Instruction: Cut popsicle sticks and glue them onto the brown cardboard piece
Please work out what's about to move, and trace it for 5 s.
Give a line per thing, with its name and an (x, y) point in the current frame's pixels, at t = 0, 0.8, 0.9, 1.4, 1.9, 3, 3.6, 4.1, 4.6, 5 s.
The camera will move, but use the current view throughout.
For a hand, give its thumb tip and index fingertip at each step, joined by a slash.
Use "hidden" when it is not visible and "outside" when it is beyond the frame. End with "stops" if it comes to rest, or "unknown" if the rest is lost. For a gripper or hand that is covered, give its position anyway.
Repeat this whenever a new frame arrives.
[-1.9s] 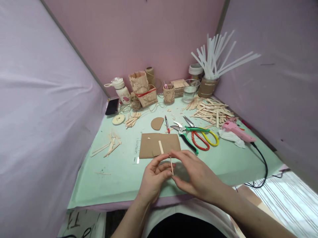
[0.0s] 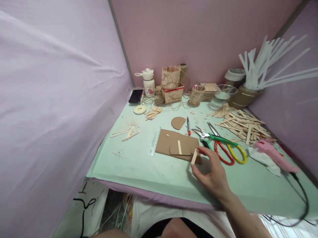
short cut popsicle stick: hidden (195, 156) (195, 159) (187, 166) (187, 167) (192, 161) (191, 161) (184, 159) (187, 164) (184, 160)
wooden popsicle stick: hidden hidden hidden hidden hidden (128, 138) (131, 136) (181, 148) (184, 159) (183, 156)

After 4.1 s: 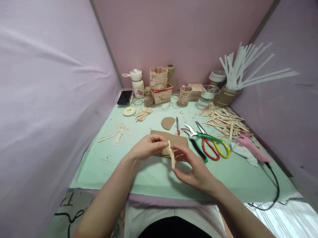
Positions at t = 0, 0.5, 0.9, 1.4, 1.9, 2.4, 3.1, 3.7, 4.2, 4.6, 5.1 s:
short cut popsicle stick: (173, 159) (176, 165) (173, 160) (173, 159) (178, 163) (179, 159) (179, 158) (178, 155) (177, 153) (178, 154) (176, 156)
wooden popsicle stick: (169, 149) (173, 159) (172, 157) (173, 155) (179, 159) (179, 155) (179, 154) (179, 151) (179, 151) (179, 152) (177, 154)
left hand: (169, 143)/(167, 145) (174, 146)/(175, 150) (174, 144)/(173, 149) (174, 147)/(174, 146) (182, 152)/(179, 148) (186, 159)/(180, 158) (185, 161)/(180, 160) (177, 154)/(174, 161) (175, 155)/(173, 161) (175, 156)/(174, 161) (182, 167)/(183, 163)
right hand: (175, 167)/(171, 146) (179, 173)/(176, 149) (176, 169)/(174, 148) (176, 168)/(176, 146) (178, 153)/(182, 159) (178, 151)/(182, 155) (178, 151)/(182, 155) (180, 148)/(185, 152) (179, 150)/(182, 154) (181, 150)/(185, 156) (183, 162)/(188, 167)

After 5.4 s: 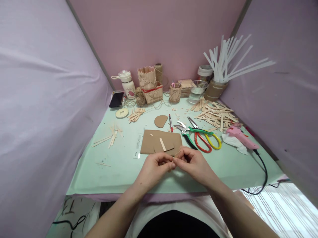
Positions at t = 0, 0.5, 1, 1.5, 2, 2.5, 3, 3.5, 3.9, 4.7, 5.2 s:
short cut popsicle stick: (167, 155) (165, 157) (160, 157) (160, 159) hidden hidden hidden (173, 165) (174, 162) (172, 154) (171, 149)
wooden popsicle stick: (168, 153) (165, 155) (160, 155) (160, 157) hidden hidden hidden (174, 162) (175, 160) (173, 153) (172, 150)
green and black pruning shears: (188, 133) (188, 133) (188, 134) (177, 168) (175, 172) (175, 172) (181, 174) (189, 173) (199, 163) (186, 147) (194, 138)
left hand: (175, 165)/(176, 163) (167, 157)/(167, 160) (163, 154)/(163, 155) (163, 158)/(164, 160) (162, 160)/(163, 161) (162, 161)/(165, 163) (168, 163)/(171, 167) (182, 161)/(179, 164) (182, 159)/(180, 161) (176, 161)/(179, 164) (176, 152)/(173, 147)
right hand: (173, 159)/(179, 164) (182, 147)/(193, 125) (188, 148)/(193, 130) (186, 191)/(177, 162) (183, 193)/(176, 164) (184, 193)/(175, 168) (194, 196)/(177, 174) (200, 196)/(191, 185) (201, 179)/(198, 174) (179, 157)/(181, 152) (179, 145)/(185, 141)

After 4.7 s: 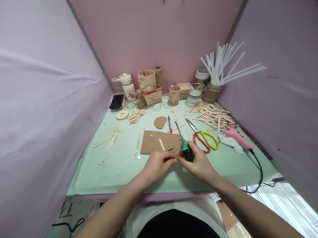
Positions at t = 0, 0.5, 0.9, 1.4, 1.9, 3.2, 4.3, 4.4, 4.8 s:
short cut popsicle stick: (172, 153) (170, 149) (166, 149) (155, 145) (156, 147) (158, 146) (159, 152) stops
wooden popsicle stick: (173, 153) (171, 149) (167, 149) (156, 145) (157, 147) (159, 146) (160, 153) stops
green and black pruning shears: (184, 146) (192, 138) (186, 141) (174, 162) (171, 164) (179, 158) (181, 170) (182, 168) (188, 145)
left hand: (175, 160)/(179, 164) (175, 152)/(173, 147) (169, 147)/(168, 149) (156, 144)/(157, 146) (160, 143)/(161, 147) (161, 143)/(162, 147) (164, 151)/(165, 154) (164, 151)/(165, 155) (162, 150)/(163, 153)
right hand: (178, 157)/(180, 151) (178, 145)/(183, 141) (173, 147)/(178, 142) (175, 180)/(172, 170) (172, 180)/(170, 173) (181, 173)/(176, 165) (188, 186)/(183, 177) (187, 183)/(183, 175) (178, 155)/(180, 151)

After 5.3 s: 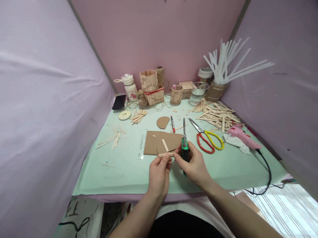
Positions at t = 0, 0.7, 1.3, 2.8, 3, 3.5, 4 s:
short cut popsicle stick: (166, 155) hidden hidden hidden hidden (173, 156) (166, 155)
wooden popsicle stick: (166, 155) hidden hidden hidden hidden (173, 154) (166, 155)
green and black pruning shears: (185, 144) (185, 144) (188, 149) (196, 136) (196, 136) (196, 136) (193, 137)
left hand: (169, 154)/(171, 156) (175, 159)/(179, 155) (169, 152)/(172, 149) (172, 154)/(174, 149) (176, 157)/(177, 151) (176, 156)/(176, 160) (169, 155)/(170, 158)
right hand: (174, 152)/(178, 151) (179, 154)/(180, 149) (185, 160)/(183, 150) (176, 149)/(176, 155) (177, 152)/(179, 158) (182, 150)/(184, 140) (196, 149)/(201, 132)

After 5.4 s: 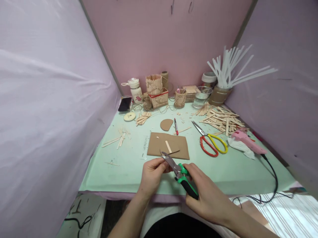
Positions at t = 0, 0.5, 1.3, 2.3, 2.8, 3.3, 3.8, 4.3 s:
green and black pruning shears: (181, 174) (184, 174) (184, 176) (192, 169) (185, 176) (186, 181) (189, 173) (189, 178)
left hand: (169, 161)/(172, 165) (170, 162)/(173, 167) (170, 164)/(174, 168) (173, 165)/(173, 167) (170, 164)/(173, 168) (172, 166)/(176, 171) (172, 163)/(174, 168) (170, 167)/(173, 173)
right hand: (190, 193)/(179, 172) (195, 195)/(181, 172) (193, 196)/(181, 172) (199, 190)/(185, 170) (191, 197)/(181, 177) (192, 203)/(185, 188) (198, 193)/(187, 177) (201, 198)/(191, 184)

